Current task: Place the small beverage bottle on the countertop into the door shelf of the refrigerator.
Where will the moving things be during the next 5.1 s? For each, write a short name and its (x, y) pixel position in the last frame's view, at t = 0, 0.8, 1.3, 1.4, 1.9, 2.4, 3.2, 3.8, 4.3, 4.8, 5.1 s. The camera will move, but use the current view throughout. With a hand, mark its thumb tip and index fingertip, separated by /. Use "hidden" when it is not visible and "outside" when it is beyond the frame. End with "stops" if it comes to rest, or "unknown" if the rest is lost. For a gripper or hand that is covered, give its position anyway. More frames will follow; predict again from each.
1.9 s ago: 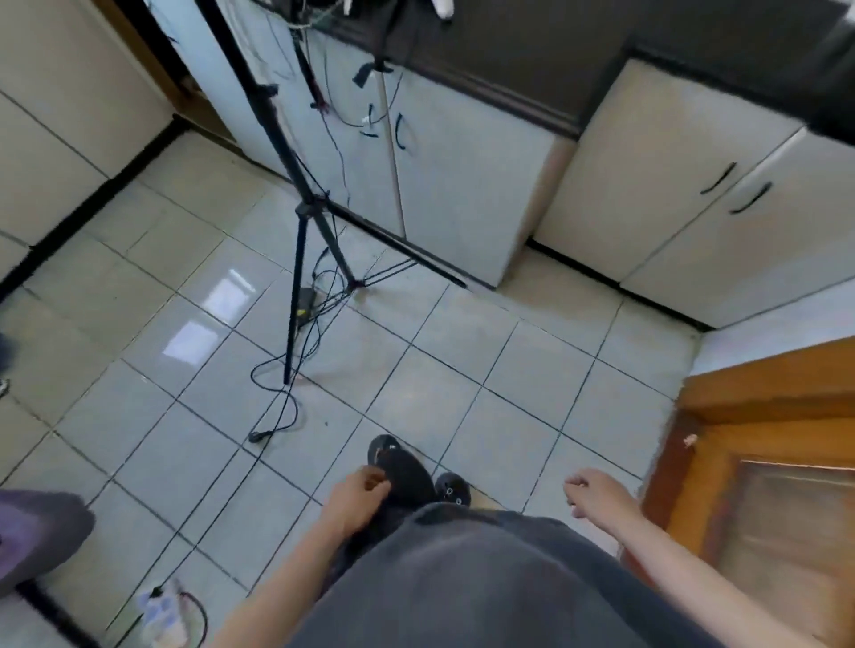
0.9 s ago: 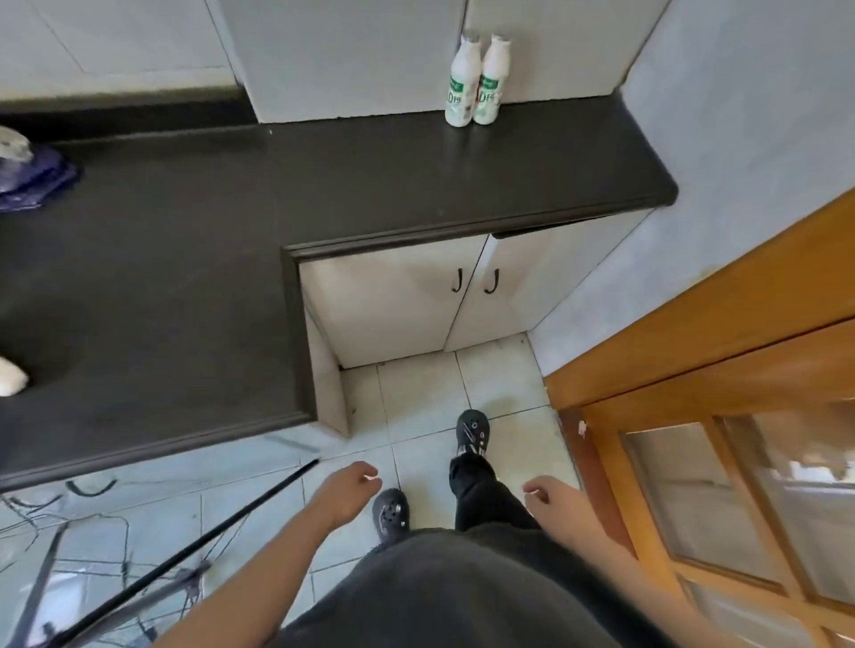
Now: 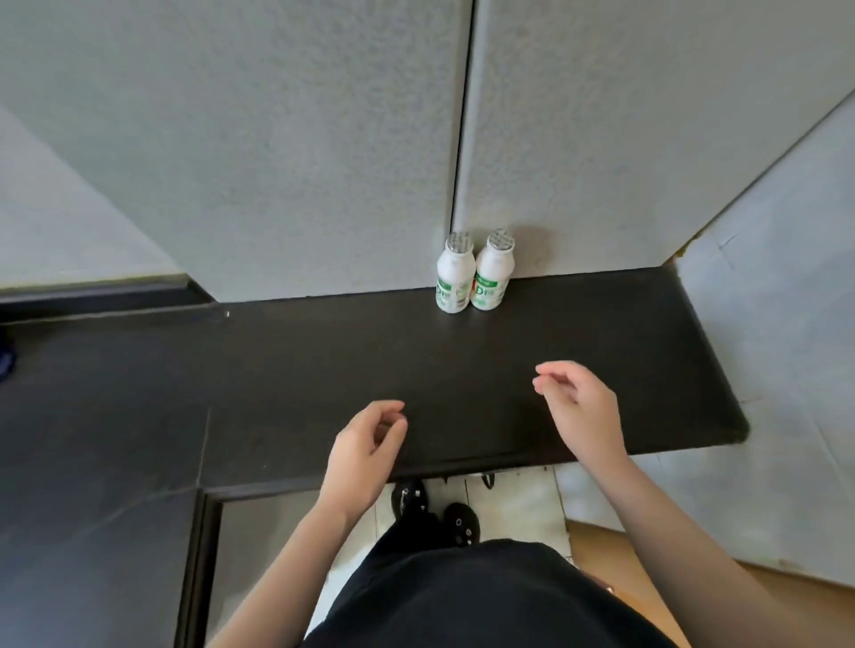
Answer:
small white AD milk bottle: (454, 274) (454, 281) (410, 330) (394, 359) outside outside hidden hidden hidden hidden hidden
small white AD milk bottle: (492, 271) (491, 273) (485, 282) (473, 296) (353, 516) outside hidden hidden hidden hidden hidden
left hand: (402, 422)/(407, 408) (461, 270)/(446, 252) (399, 305)/(391, 270) (376, 337)/(367, 300) outside outside unknown
right hand: (540, 380)/(533, 369) (487, 254)/(504, 237) (485, 258)/(502, 244) (484, 272)/(496, 256) (331, 494)/(319, 480) outside unknown

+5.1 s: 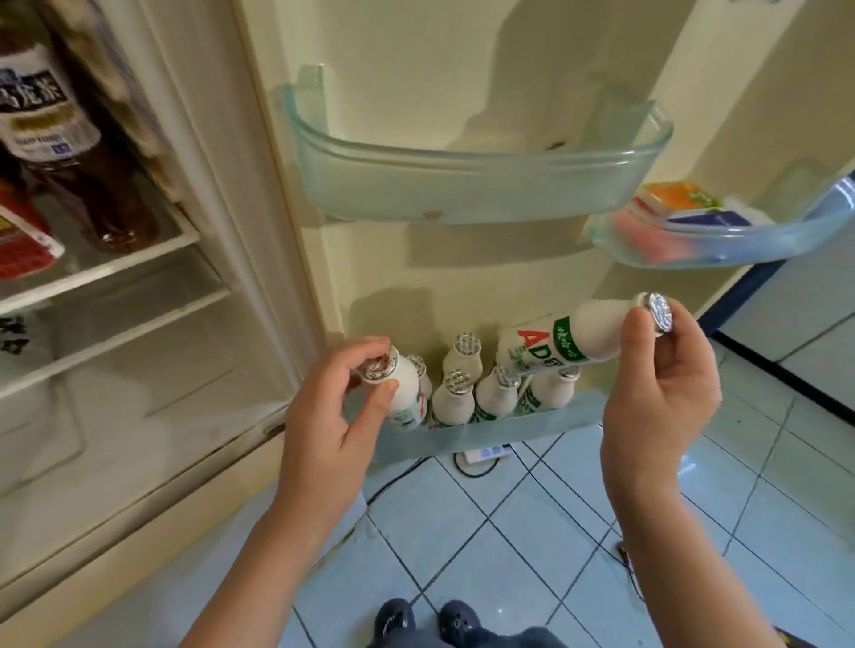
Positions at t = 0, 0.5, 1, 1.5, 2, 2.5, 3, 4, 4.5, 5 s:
small white AD milk bottle: (399, 389) (401, 392) (423, 389) (402, 407) (393, 407) stops
small white AD milk bottle: (574, 337) (596, 318) (560, 340) stops
small white AD milk bottle: (419, 379) (419, 379) (419, 379) (419, 379) (419, 379) (419, 379) (419, 379) (416, 362) (393, 361) (381, 363)
left hand: (388, 378)/(392, 343) (389, 367)/(406, 340) (411, 371)/(423, 341) (392, 402)/(405, 370) (333, 322)/(278, 276) (357, 307)/(301, 251) (349, 310)/(299, 250) (345, 318)/(298, 256) stops
right hand: (641, 312)/(644, 297) (612, 296)/(619, 281) (560, 334)/(561, 320) (558, 309)/(557, 292) (413, 383)/(389, 364) (376, 400)/(397, 377) (365, 398)/(378, 381) (423, 349)/(426, 318) (386, 351)/(395, 335) (380, 359)/(376, 338)

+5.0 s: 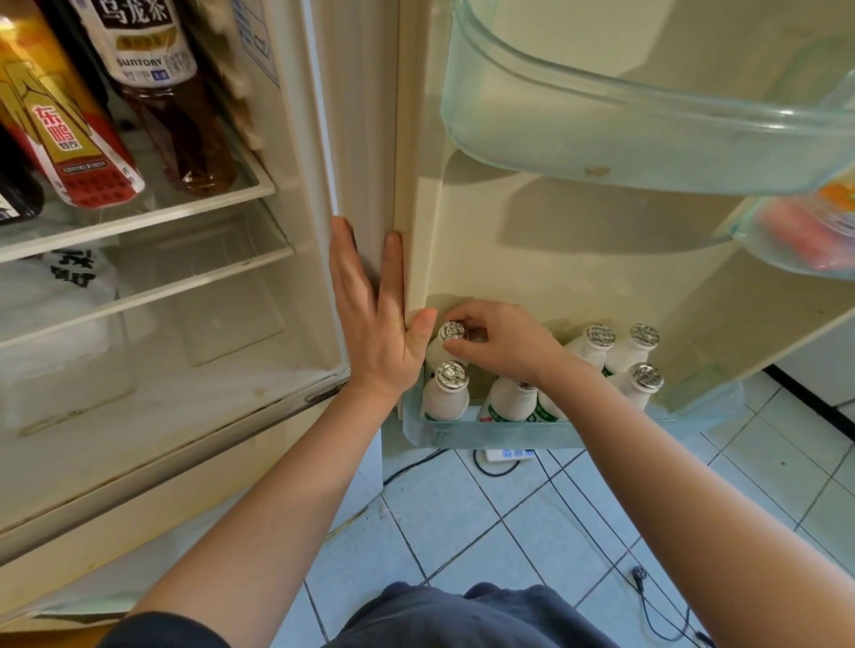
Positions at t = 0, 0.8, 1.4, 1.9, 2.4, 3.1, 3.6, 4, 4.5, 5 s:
small white AD milk bottle: (533, 347) (533, 347) (533, 347) (533, 347) (517, 350) (488, 347) stops
small white AD milk bottle: (512, 398) (512, 393) (491, 393) stops
left hand: (427, 288)/(388, 218) (429, 293)/(394, 219) (427, 292)/(391, 218) (428, 292)/(393, 219) (426, 291)/(390, 224) (426, 293)/(392, 224) (427, 293)/(392, 224) (428, 291)/(389, 224) (431, 285)/(384, 229) (424, 284)/(368, 233)
right hand: (444, 341)/(440, 319) (513, 381)/(515, 350) (494, 390)/(490, 361) (527, 329)/(520, 313) (510, 335)/(530, 315) (480, 328)/(502, 315) (566, 361)/(577, 348) (549, 376)/(558, 349) (537, 385)/(532, 352) (573, 350)/(568, 330)

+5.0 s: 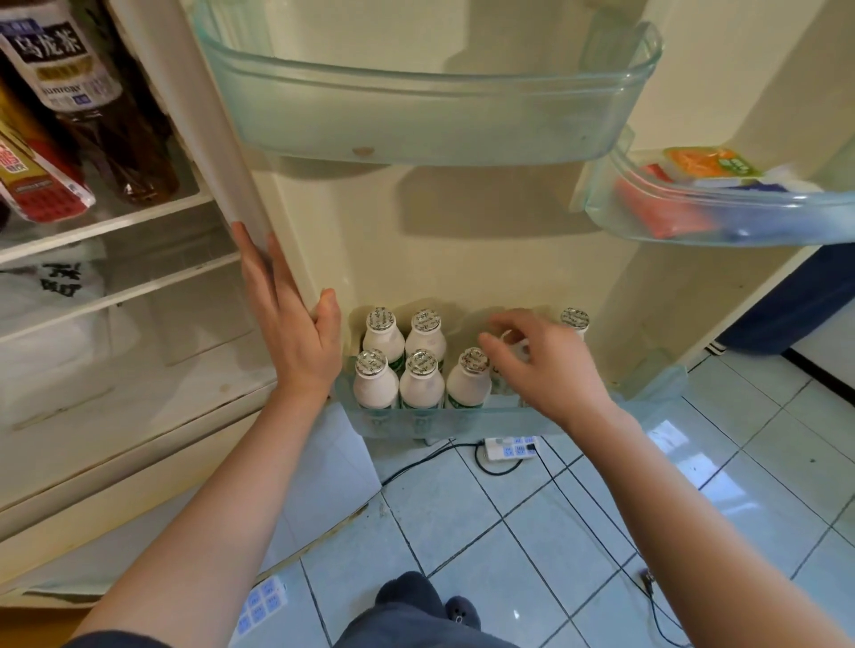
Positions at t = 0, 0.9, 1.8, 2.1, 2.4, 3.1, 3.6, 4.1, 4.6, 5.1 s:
small white AD milk bottle: (572, 325) (572, 325) (572, 325) (572, 325) (572, 325) (572, 325) (572, 325) (559, 350) (508, 337) (508, 333)
small white AD milk bottle: (514, 345) (475, 334) (468, 335) stops
small white AD milk bottle: (553, 369) (553, 369) (553, 369) (553, 369) (555, 381) (518, 383) stops
right hand: (483, 334)/(487, 316) (471, 327)/(463, 306) (514, 303)/(511, 283) (566, 319)/(575, 301) (549, 348)/(576, 333) (521, 377)/(511, 350) (519, 382)/(506, 344) (562, 319)/(579, 307) (509, 328)/(511, 305) (508, 329)/(511, 302)

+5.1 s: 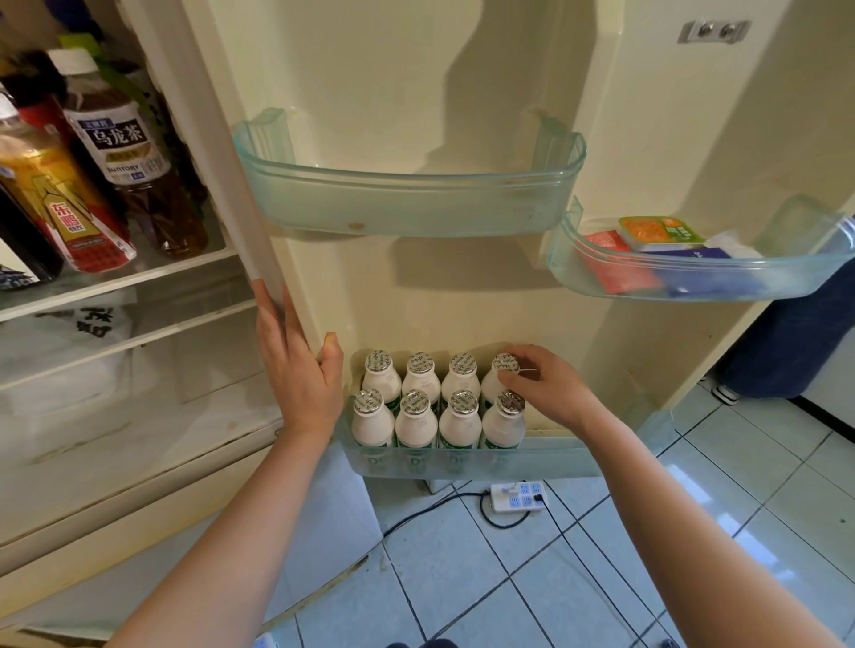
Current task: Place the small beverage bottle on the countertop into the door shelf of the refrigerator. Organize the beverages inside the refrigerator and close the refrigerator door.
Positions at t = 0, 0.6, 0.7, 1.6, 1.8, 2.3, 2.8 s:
left hand: (324, 331)/(284, 285) (325, 333)/(281, 286) (326, 334)/(280, 285) (24, 369)/(36, 352) outside outside outside
right hand: (498, 372)/(501, 346) (513, 353)/(524, 337) (503, 345)/(510, 325) (196, 334)/(175, 332) (110, 300)/(84, 297) outside outside

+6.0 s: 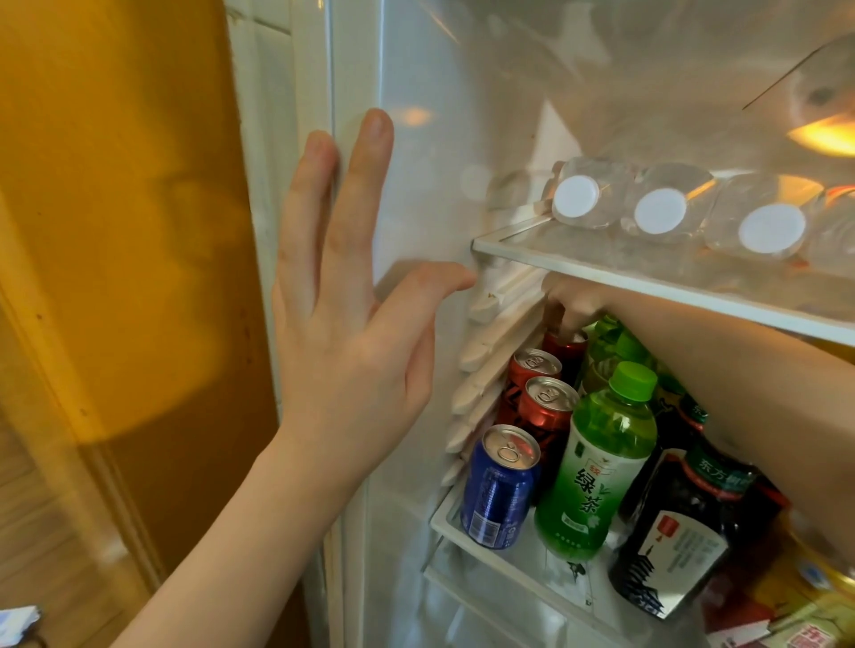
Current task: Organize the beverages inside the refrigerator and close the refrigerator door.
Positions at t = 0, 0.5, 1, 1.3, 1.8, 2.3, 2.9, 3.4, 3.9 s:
red cola can: (529, 374) (529, 374) (529, 374) (529, 374) (526, 381) (553, 361) (551, 360) (553, 364) hidden
right hand: (554, 340)/(551, 324) (559, 341)/(555, 324) (561, 342)/(560, 327) (535, 343)/(545, 338) (508, 372)/(536, 356) (558, 364)/(543, 340) (541, 362)/(547, 348) (533, 353)/(548, 345) (553, 405)/(530, 374)

